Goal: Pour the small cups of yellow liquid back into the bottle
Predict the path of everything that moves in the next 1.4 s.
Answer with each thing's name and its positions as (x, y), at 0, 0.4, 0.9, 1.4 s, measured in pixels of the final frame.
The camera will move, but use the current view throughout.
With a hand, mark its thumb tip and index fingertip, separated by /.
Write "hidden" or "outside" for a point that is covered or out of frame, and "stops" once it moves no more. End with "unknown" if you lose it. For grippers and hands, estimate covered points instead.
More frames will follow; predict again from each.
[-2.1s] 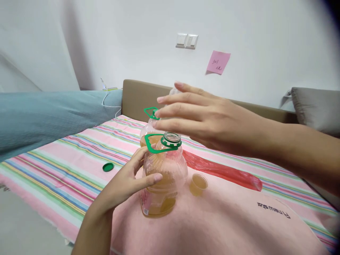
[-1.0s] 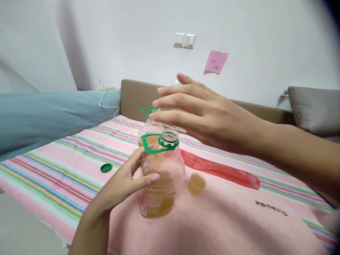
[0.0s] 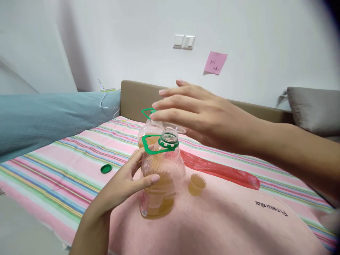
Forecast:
small clear plastic cup: (174, 123) (172, 114) (174, 116) (174, 121)

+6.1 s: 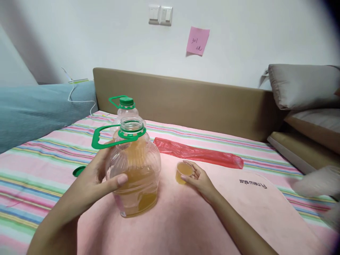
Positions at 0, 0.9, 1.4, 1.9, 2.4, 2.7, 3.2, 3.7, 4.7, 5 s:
small clear plastic cup: (184, 173) (181, 137) (162, 124) (156, 125) (155, 125) (154, 122) (154, 118) (153, 116) (151, 113) (150, 112)
left hand: (128, 172)/(124, 141) (130, 174)/(126, 139) (131, 177)/(126, 137) (133, 178)/(126, 134) (133, 178)/(126, 134) (133, 179)/(126, 134) stops
right hand: (181, 176)/(183, 162) (179, 135)/(177, 123) (157, 119)/(157, 107) (149, 125)/(151, 107) (148, 126)/(150, 106) (145, 127)/(148, 104) (145, 128)/(147, 97) (141, 129)/(146, 95) (142, 130)/(138, 90) (142, 132)/(138, 89)

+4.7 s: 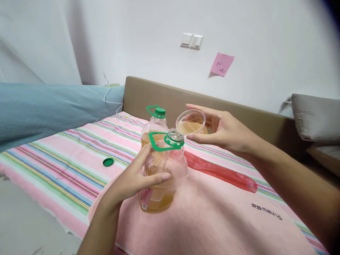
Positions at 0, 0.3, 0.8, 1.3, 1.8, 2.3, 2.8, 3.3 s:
small clear plastic cup: (193, 125) (193, 125) (193, 124) (193, 124) (192, 123) (192, 121) (189, 120) (181, 121)
right hand: (187, 138)/(183, 106) (187, 139)/(183, 106) (188, 139)/(181, 105) (187, 140)/(180, 105) (186, 140)/(178, 104) (186, 139)/(174, 104) (191, 134)/(168, 104) (184, 128)/(159, 121)

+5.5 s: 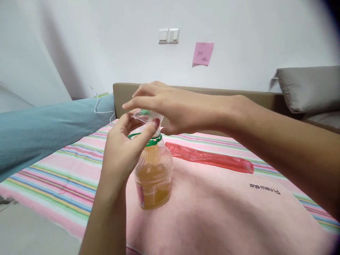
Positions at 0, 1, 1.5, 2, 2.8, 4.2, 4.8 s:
small clear plastic cup: (149, 115) (150, 109) (149, 109) (151, 106) (149, 109) (151, 108) (148, 108)
left hand: (161, 118)/(152, 112) (156, 122)/(142, 114) unknown

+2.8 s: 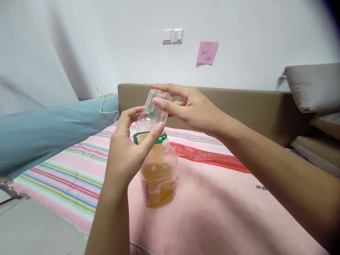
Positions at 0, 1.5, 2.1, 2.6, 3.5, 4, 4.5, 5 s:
left hand: (165, 126)/(149, 110) (155, 119)/(142, 100) (156, 121)/(143, 103) (125, 110)/(129, 104) (155, 124)/(141, 109) stops
right hand: (151, 103)/(146, 85) (154, 100)/(171, 58) (153, 104)/(155, 68) (152, 102)/(156, 77) (151, 105)/(146, 85) (151, 105)/(151, 76) (150, 107)/(147, 87) (150, 105)/(150, 99)

